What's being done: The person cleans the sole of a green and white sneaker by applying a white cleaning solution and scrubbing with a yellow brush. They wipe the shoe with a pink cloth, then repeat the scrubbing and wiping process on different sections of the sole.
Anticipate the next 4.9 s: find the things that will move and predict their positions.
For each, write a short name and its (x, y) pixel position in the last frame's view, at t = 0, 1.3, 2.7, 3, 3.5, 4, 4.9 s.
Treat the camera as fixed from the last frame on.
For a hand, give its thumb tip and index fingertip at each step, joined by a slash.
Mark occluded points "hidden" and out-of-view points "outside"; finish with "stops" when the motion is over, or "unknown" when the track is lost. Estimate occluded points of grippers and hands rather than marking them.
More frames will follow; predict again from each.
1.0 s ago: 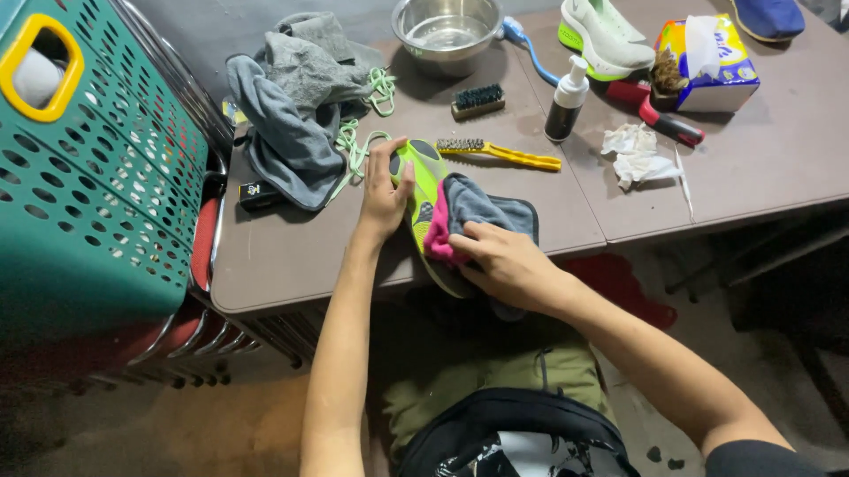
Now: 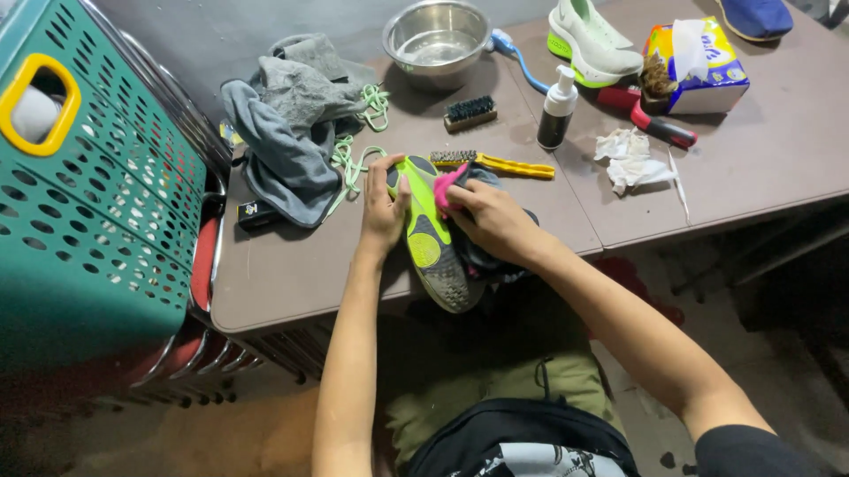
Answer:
sneaker with lime green and grey sole: (430, 233) (438, 230) (420, 213) (419, 213) (419, 212) (415, 211) (378, 235)
pink and grey cloth: (480, 232) (566, 206) stops
dark foam bottle with white pump: (557, 111) (558, 111) (517, 213) (518, 205) (530, 186) (556, 125) (558, 117)
yellow-handled brush: (494, 163) (494, 163) (494, 163) (494, 163) (494, 163) (494, 163) (480, 150)
left hand: (404, 178)/(404, 157) (430, 205)/(403, 171) (409, 246)/(372, 193) (406, 246)/(371, 193) (405, 243)/(370, 191) (406, 240)/(371, 191) (381, 275)/(357, 207)
right hand: (448, 215)/(451, 207) (534, 124)/(578, 78) (501, 236)/(492, 173) (500, 230)/(496, 173) (506, 199)/(502, 141) (534, 125)/(564, 77) (497, 164)/(501, 147)

